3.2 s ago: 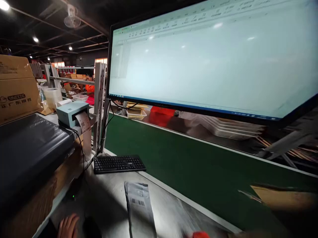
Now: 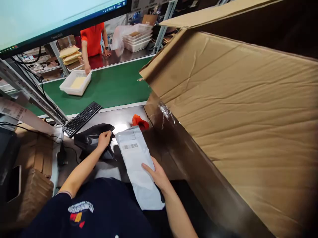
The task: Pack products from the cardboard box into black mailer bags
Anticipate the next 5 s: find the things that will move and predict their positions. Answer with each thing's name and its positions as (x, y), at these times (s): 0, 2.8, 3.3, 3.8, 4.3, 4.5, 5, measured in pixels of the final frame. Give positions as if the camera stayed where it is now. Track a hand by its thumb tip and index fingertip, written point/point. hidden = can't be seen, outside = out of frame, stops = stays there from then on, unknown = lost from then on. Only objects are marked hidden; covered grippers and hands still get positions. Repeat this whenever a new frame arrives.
black mailer bag: hidden (105, 141) (106, 141) (110, 145) (112, 148) stops
black barcode scanner: hidden (135, 142) (135, 142) (135, 142) (135, 142) (133, 140) (147, 144)

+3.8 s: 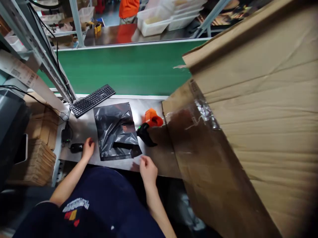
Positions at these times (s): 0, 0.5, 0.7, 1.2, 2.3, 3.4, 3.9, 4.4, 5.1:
black mailer bag: (117, 131) (117, 134) (117, 134) (117, 135) (118, 129) (116, 131) (113, 130) (114, 130) (117, 138)
black barcode scanner: (146, 135) (146, 135) (143, 132) (156, 138) stops
left hand: (95, 141)/(94, 136) (107, 144)/(106, 133) (109, 149)/(109, 138) (114, 146)/(113, 136) (99, 153)/(96, 152) (97, 158)/(94, 159) (91, 154)/(90, 146) (90, 150)/(98, 145) (96, 165)/(101, 151)
right hand: (140, 155)/(138, 149) (135, 155)/(134, 148) (141, 141)/(147, 135) (137, 137)/(141, 129) (101, 155)/(98, 153) (167, 181)/(163, 181) unknown

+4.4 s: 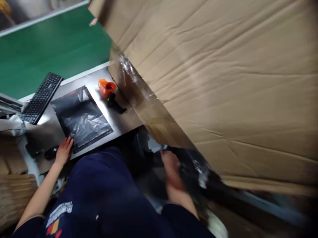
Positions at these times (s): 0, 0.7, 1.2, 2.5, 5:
black mailer bag: (81, 119) (85, 125) (88, 129) (82, 117) (74, 111)
left hand: (68, 150)/(73, 140) (80, 159)/(78, 144) (74, 161)/(80, 154) (76, 119)/(73, 114) outside

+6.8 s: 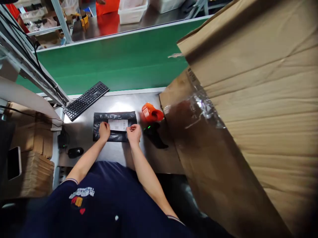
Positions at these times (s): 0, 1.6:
black mailer bag: (115, 127) (131, 173)
white shipping label: (118, 125) (151, 177)
left hand: (107, 124)/(108, 125) (109, 169)/(111, 164)
right hand: (128, 127)/(131, 127) (160, 193)/(155, 193)

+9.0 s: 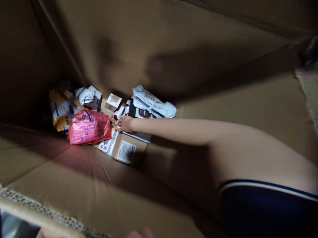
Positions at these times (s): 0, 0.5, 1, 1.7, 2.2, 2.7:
black and orange packaged product with white label: hidden (115, 120) (100, 101) hidden hidden outside

